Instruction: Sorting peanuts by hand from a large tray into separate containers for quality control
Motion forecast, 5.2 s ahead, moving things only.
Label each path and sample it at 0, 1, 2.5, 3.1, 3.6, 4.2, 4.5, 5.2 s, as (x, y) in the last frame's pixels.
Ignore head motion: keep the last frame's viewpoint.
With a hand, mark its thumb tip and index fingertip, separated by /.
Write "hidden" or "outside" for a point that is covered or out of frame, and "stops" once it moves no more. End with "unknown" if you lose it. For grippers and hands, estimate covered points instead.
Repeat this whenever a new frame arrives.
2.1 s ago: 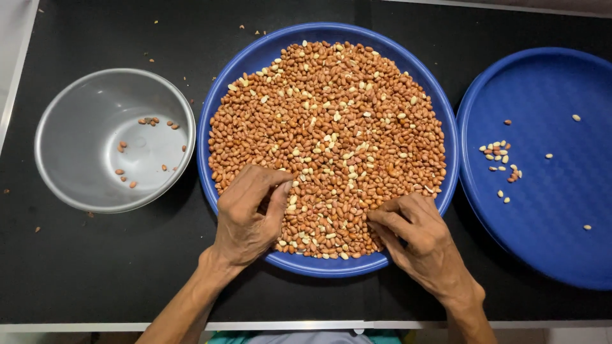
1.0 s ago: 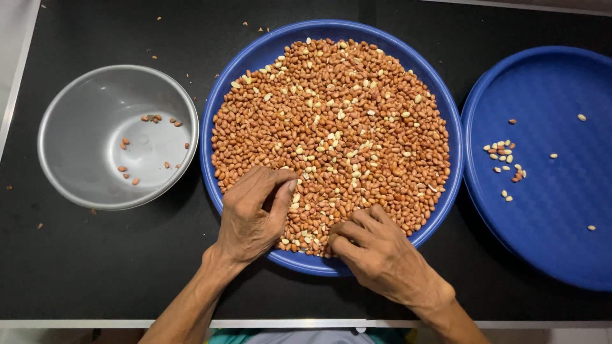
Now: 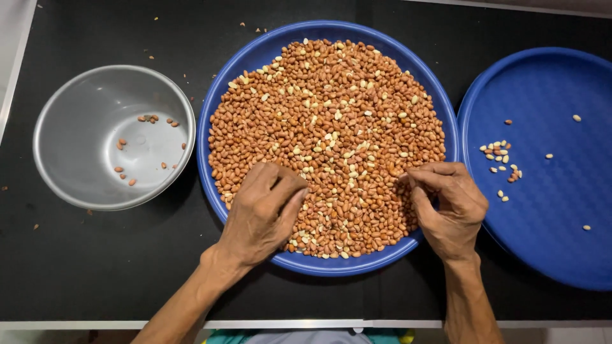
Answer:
left hand: (302, 186)/(310, 186) (321, 200)/(326, 198) (313, 190)/(319, 190) (333, 197)/(333, 196) (280, 180)/(285, 178) (275, 182)/(278, 176) (157, 149)/(160, 147) (280, 191)/(283, 182)
right hand: (413, 179)/(409, 170) (413, 178)/(410, 174) (413, 177)/(408, 171) (413, 178)/(408, 172) (414, 179)/(413, 169) (413, 179)/(416, 171) (527, 160)/(525, 159) (328, 217)/(326, 200)

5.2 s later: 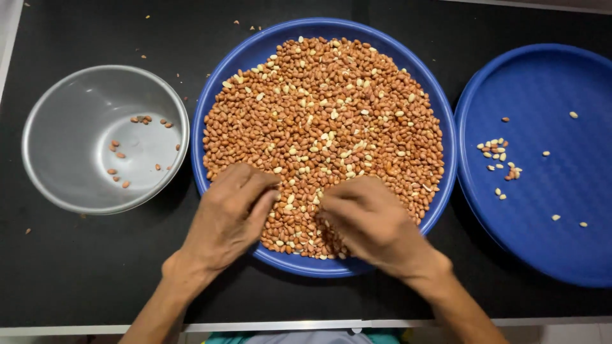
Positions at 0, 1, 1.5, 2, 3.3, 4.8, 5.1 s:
left hand: (275, 191)/(279, 183) (247, 185)/(250, 183) (241, 185)/(240, 185) (228, 185)/(230, 184) (268, 190)/(269, 184) (320, 210)/(323, 208) (317, 200)/(323, 196)
right hand: (324, 217)/(322, 201) (292, 206)/(278, 201) (287, 207)/(282, 208) (282, 210)/(287, 206) (356, 226)/(347, 210) (356, 193)/(354, 186) (354, 199)/(348, 192)

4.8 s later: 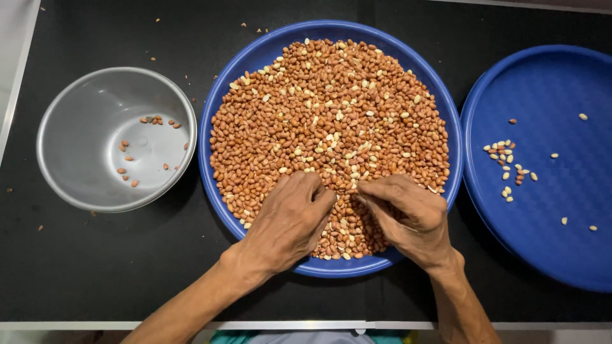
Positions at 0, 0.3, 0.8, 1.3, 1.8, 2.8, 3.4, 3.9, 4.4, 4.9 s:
left hand: (324, 210)/(326, 208) (320, 201)/(327, 196) (326, 196)/(334, 176) (334, 198)/(334, 199) (121, 133)/(119, 131) (288, 190)/(295, 187) (279, 185)/(285, 182) (292, 191)/(297, 188) (278, 189)/(284, 185) (120, 145)/(109, 130)
right hand: (360, 193)/(357, 187) (357, 200)/(351, 192) (351, 204)/(345, 196) (376, 189)/(376, 180) (558, 161)/(561, 156) (323, 202)/(301, 190) (345, 201)/(333, 188) (382, 196)/(379, 186) (386, 191)/(387, 185) (534, 167)/(543, 167)

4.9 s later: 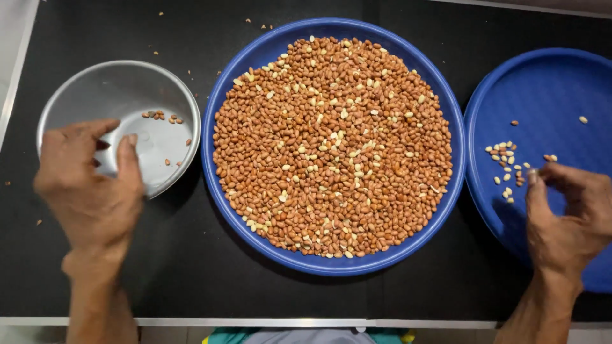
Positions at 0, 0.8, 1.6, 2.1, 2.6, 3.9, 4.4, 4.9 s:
left hand: (125, 139)/(114, 124) (340, 198)/(337, 198) (163, 155)/(154, 138) (285, 181)/(287, 176) (300, 184)/(306, 180) (339, 184)/(348, 186) (340, 180)/(349, 181) (322, 186)/(330, 181)
right hand: (537, 169)/(547, 170) (402, 196)/(403, 189) (362, 190)/(363, 177) (356, 183)/(348, 169) (362, 182)/(353, 174) (388, 161)/(388, 161) stops

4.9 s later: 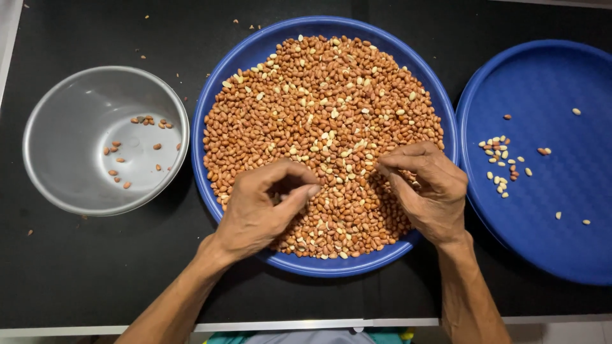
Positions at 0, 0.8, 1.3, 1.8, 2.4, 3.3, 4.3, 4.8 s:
left hand: (313, 189)/(320, 183) (239, 167)/(241, 156) (297, 177)/(297, 170) (301, 182)/(298, 178) (298, 182)/(298, 184) (144, 154)/(135, 137) (282, 183)/(288, 180) (297, 187)/(302, 181)
right hand: (381, 164)/(381, 159) (425, 187)/(427, 174) (347, 189)/(343, 177) (340, 183)/(341, 179) (378, 176)/(375, 162) (498, 152)/(507, 148) (364, 177)/(358, 170) (358, 168)/(355, 164)

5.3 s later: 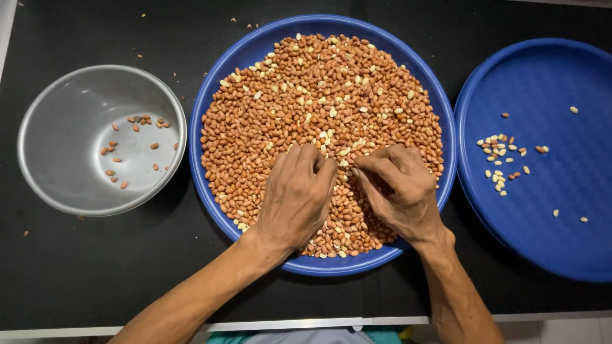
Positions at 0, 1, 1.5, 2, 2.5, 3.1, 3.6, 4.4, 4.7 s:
pinch of pale and brown peanuts: hidden hidden hidden hidden hidden (357, 185) (354, 184) (391, 174) (398, 166)
left hand: (321, 174)/(329, 169) (148, 152)/(144, 143) (229, 168)/(239, 161) (231, 166)/(244, 160) (229, 165)/(244, 159) (274, 184)/(274, 183) (280, 190)/(275, 196) (273, 181)/(280, 177) (245, 168)/(250, 166)
right hand: (362, 164)/(354, 159) (511, 127)/(530, 120) (284, 210)/(279, 195) (278, 200)/(269, 191) (303, 193)/(293, 193) (357, 185)/(347, 177) (357, 181)/(347, 176) (393, 174)/(389, 162) (398, 167)/(401, 153)

